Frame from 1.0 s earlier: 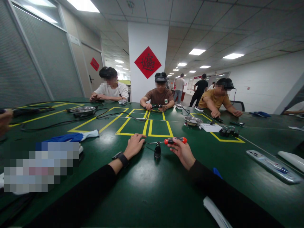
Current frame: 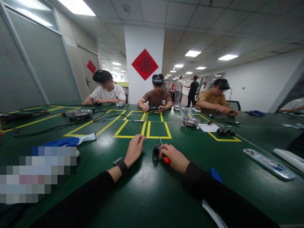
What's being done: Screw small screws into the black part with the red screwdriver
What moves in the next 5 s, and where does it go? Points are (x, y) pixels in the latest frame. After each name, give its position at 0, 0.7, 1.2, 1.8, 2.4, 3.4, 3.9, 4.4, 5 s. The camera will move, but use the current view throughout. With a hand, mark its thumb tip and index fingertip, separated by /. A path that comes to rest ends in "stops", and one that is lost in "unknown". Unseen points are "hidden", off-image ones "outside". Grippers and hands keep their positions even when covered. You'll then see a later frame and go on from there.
red and black screwdriver: (165, 156) (165, 158) (165, 158) (165, 158) (165, 158) (165, 159) (163, 156) (184, 136) (177, 141)
left hand: (144, 138)/(146, 140) (158, 153)/(158, 157) (156, 147)/(154, 144) (159, 157)/(159, 149) (160, 158)/(159, 152) stops
right hand: (171, 159)/(161, 158) (162, 153)/(160, 153) (166, 147)/(164, 147) (162, 153)/(161, 153) (161, 154)/(161, 155) (168, 153)/(162, 154) (167, 153)/(164, 151) (179, 141)/(176, 138) (171, 146)/(168, 142)

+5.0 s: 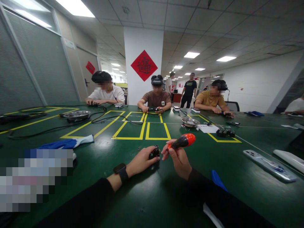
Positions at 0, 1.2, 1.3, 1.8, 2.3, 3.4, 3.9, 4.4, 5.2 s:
red and black screwdriver: (177, 144) (175, 142) (174, 141) (179, 140) (178, 140) (177, 137) stops
right hand: (171, 148)/(168, 144) (168, 146)/(171, 143) (170, 146)/(171, 140) (170, 144)/(173, 139) (169, 145)/(173, 141) (173, 142)/(172, 137) (175, 141)/(173, 133) (174, 142)/(173, 135) (172, 142)/(173, 137)

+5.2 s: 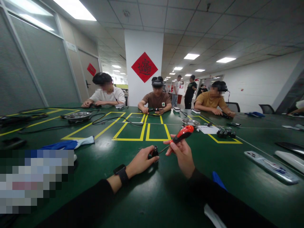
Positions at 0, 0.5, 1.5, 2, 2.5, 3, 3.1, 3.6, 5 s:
red and black screwdriver: (178, 138) (177, 138) (184, 146) (190, 145) (188, 146) (185, 146) stops
small black part: (154, 153) (154, 153) (153, 153) (153, 153) (153, 149) (118, 132) (115, 133) (109, 136) (113, 135)
left hand: (159, 157)/(156, 156) (158, 157)/(155, 156) (158, 157)/(155, 156) (159, 159)/(156, 154) (155, 153)/(153, 149) (120, 135)/(119, 137) (118, 136)/(116, 136) (104, 136)/(110, 134) (109, 134)/(117, 133)
right hand: (172, 143)/(173, 138) (174, 143)/(173, 136) (172, 143)/(176, 145) (183, 139)/(181, 146) (181, 140)/(180, 145) (178, 141)/(178, 147) stops

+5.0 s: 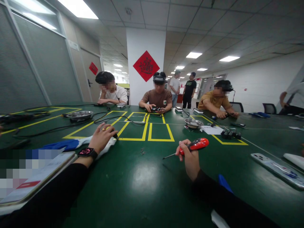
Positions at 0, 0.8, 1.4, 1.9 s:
red and black screwdriver: (190, 147) (192, 147) (185, 147) (174, 148)
small black part: (114, 135) (160, 153) (159, 158) (159, 158)
left hand: (111, 133)/(119, 133) (163, 158)/(163, 151) (152, 147)/(155, 143) (144, 150)/(142, 149)
right hand: (181, 142)/(181, 148) (185, 140)/(184, 144) (180, 142)/(179, 143) (174, 146)/(174, 145)

